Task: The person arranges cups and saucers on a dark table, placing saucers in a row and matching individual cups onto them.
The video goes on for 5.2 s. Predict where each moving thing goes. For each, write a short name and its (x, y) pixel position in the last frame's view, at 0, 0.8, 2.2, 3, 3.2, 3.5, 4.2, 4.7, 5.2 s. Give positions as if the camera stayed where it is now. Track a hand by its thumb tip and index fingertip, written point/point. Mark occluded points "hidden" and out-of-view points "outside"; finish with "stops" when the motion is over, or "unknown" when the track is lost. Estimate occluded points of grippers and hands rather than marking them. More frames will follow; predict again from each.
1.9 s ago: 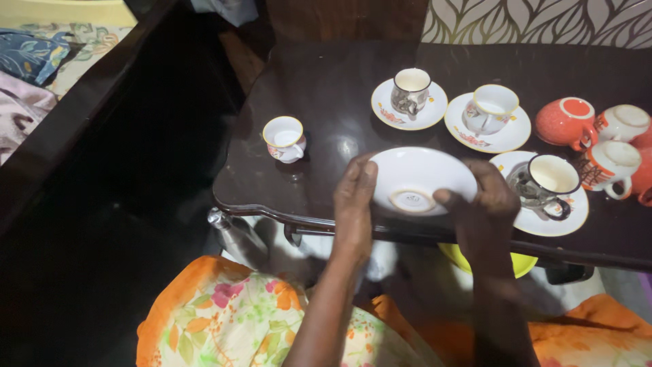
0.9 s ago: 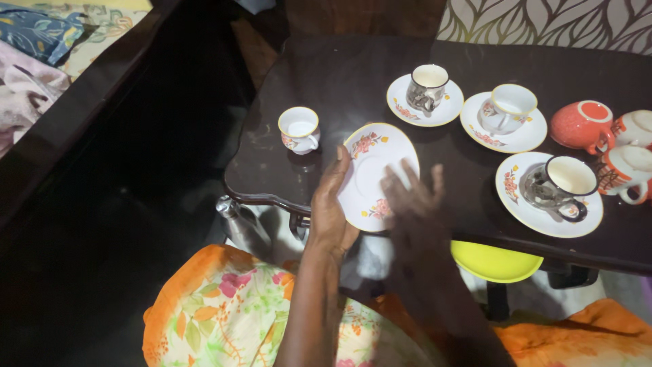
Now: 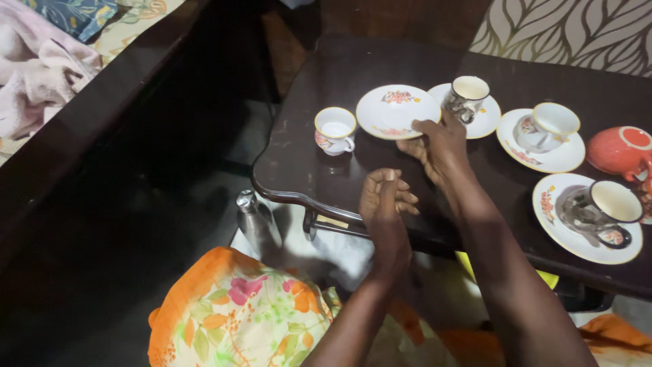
white floral saucer: (398, 112) (378, 100) (385, 101) stops
dark patterned cup: (466, 99) (466, 99) (415, 188) (419, 198) (433, 194) (425, 201) (424, 192) (422, 195) (442, 194)
left hand: (391, 176)/(396, 174) (393, 174)/(399, 171) (408, 176)/(410, 158) (397, 167)/(411, 172) (437, 183)/(418, 157) (402, 173)/(414, 171) (425, 181)/(425, 168) (397, 164)/(420, 175) (420, 178)/(427, 171)
right hand: (417, 122)/(420, 108) (392, 106)/(392, 100) (435, 205)/(415, 200) (408, 224)/(414, 201) (445, 213)/(431, 198) (415, 229)/(414, 217) (433, 211)/(429, 200) (420, 214)/(436, 187) (445, 197)/(445, 187)

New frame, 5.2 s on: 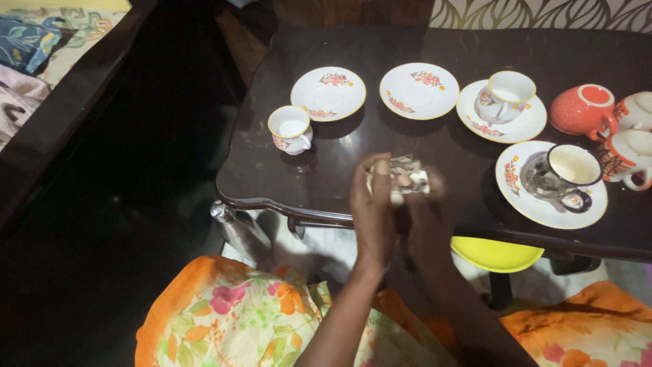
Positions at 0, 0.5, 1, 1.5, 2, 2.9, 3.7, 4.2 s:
dark patterned cup: (401, 178) (394, 174) (378, 171) (373, 186) (400, 199) (380, 181) (385, 170) (403, 127)
left hand: (377, 165)/(387, 158) (361, 162)/(374, 153) (353, 157)/(370, 154) (336, 155)/(379, 152) (375, 163)/(408, 164) (349, 154)/(387, 150) (364, 163)/(368, 142) (356, 156)/(374, 155)
right hand: (407, 181)/(407, 171) (397, 185)/(388, 165) (389, 197)/(400, 178) (408, 184)/(411, 164) (406, 184)/(409, 167) (370, 220)/(371, 189) (387, 203)/(390, 184) (395, 161)/(397, 146)

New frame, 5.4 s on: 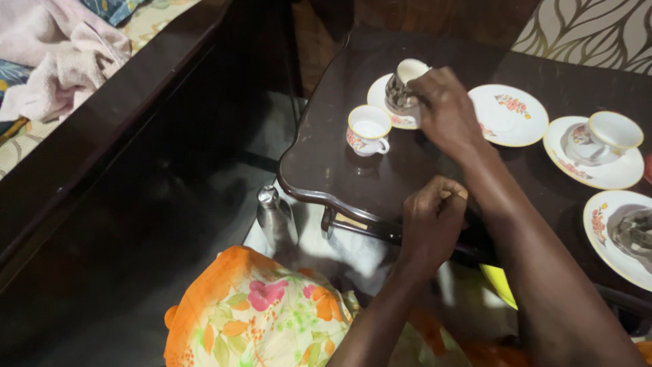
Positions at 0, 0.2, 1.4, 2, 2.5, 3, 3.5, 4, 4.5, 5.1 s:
white floral saucer: (397, 105) (397, 105) (397, 105) (406, 96) (405, 84) (407, 93) stops
dark patterned cup: (406, 87) (409, 83) (328, 162) (332, 171) stops
white floral saucer: (506, 115) (506, 115) (506, 115) (506, 115) (506, 115) (506, 107) (500, 116) (446, 195) (444, 196) (469, 205)
left hand: (461, 194)/(461, 196) (462, 196)/(463, 196) (486, 205)/(483, 202) (478, 208)/(475, 203) (481, 205)/(477, 197) (474, 203)/(472, 195) (471, 198)/(467, 192) (406, 169)/(433, 165) (405, 174)/(437, 168) (428, 174)/(462, 175)
right hand: (418, 101)/(410, 86) (429, 105)/(422, 84) (339, 184)/(320, 158) (435, 130)/(417, 115) (436, 115)/(415, 105) (485, 127)/(469, 104) (502, 149)/(497, 139) (446, 270)/(440, 226) (419, 224)/(452, 178) (430, 234)/(466, 176)

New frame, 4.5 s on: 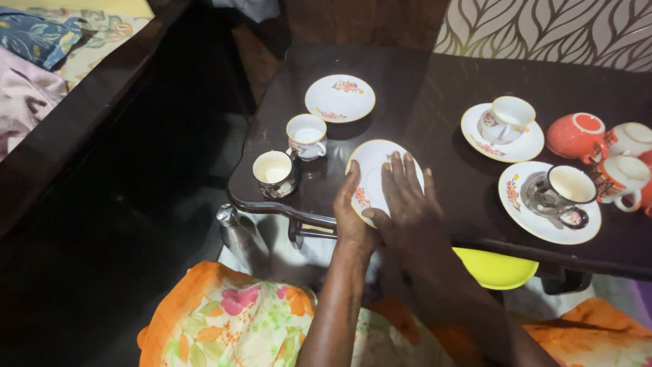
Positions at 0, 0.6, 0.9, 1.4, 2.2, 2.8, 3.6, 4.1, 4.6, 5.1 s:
white floral saucer: (384, 182) (404, 187) (391, 168) (410, 153) (408, 169) (407, 167) (437, 156) (444, 169) (424, 141) (432, 143)
left hand: (348, 168)/(378, 159) (368, 165)/(399, 163) (348, 143)/(380, 144) (363, 118)/(412, 121) (360, 135)/(401, 138) (357, 136)/(403, 137) (395, 141)/(415, 136) (412, 151)/(431, 148) (378, 142)/(396, 129) (386, 141)/(402, 130)
right hand: (367, 211)/(389, 166) (375, 216)/(397, 161) (375, 243)/(375, 199) (413, 200)/(413, 172) (372, 241)/(375, 170) (402, 209)/(396, 172) (454, 166)/(479, 125) (443, 157)/(464, 115) (426, 174)/(444, 134) (412, 177)/(437, 135)

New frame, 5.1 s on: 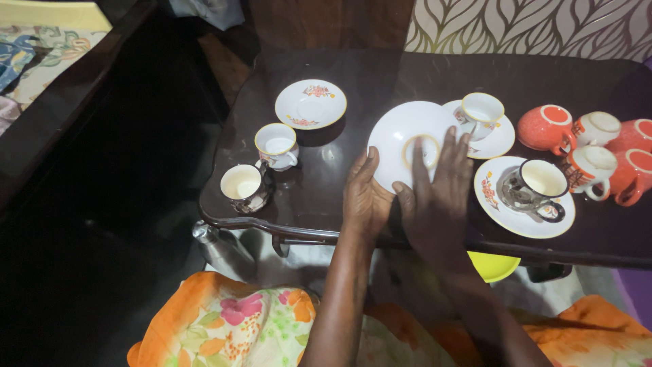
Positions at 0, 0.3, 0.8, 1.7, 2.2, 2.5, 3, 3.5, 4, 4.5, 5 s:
white floral saucer: (414, 148) (407, 146) (415, 154) (401, 150) (411, 157) (398, 148) (406, 153) (409, 155) (410, 154) (410, 154) (419, 157)
left hand: (368, 149)/(383, 137) (360, 151)/(373, 138) (370, 153)/(384, 143) (356, 155)/(369, 144) (369, 155)/(384, 144) (355, 154)/(365, 141) (363, 153)/(377, 142) (366, 153)/(380, 144) (365, 153)/(380, 143) (367, 152)/(382, 142) (378, 152)/(392, 145)
right hand: (395, 184)/(418, 141) (418, 181)/(416, 163) (422, 178)/(423, 147) (400, 185)/(437, 142) (397, 188)/(426, 143) (403, 189)/(402, 159) (397, 191)/(404, 152) (396, 188)/(411, 150) (406, 182)/(424, 150) (402, 185)/(428, 147) (396, 189)/(425, 142)

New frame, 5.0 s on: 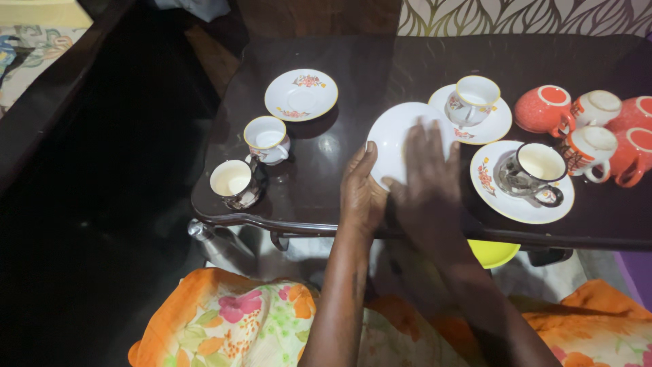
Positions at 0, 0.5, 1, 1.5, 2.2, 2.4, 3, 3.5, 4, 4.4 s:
white floral saucer: (411, 147) (393, 140) (405, 145) (414, 153) (400, 144) (417, 152) (397, 137) (416, 148) (394, 136) (392, 139)
left hand: (368, 144)/(383, 136) (351, 145)/(362, 134) (363, 145)/(378, 135) (376, 146)/(394, 138) (356, 144)/(369, 134) (374, 146)/(393, 139) (353, 144)/(368, 131) (369, 148)/(386, 140) (350, 146)/(364, 130) (348, 145)/(360, 133)
right hand: (387, 181)/(414, 131) (381, 200)/(382, 159) (403, 168)/(445, 118) (397, 174)/(429, 128) (411, 168)/(426, 131) (393, 178)/(396, 137) (388, 180)/(432, 127) (391, 189)/(388, 143) (389, 183)/(433, 134) (385, 196)/(384, 154)

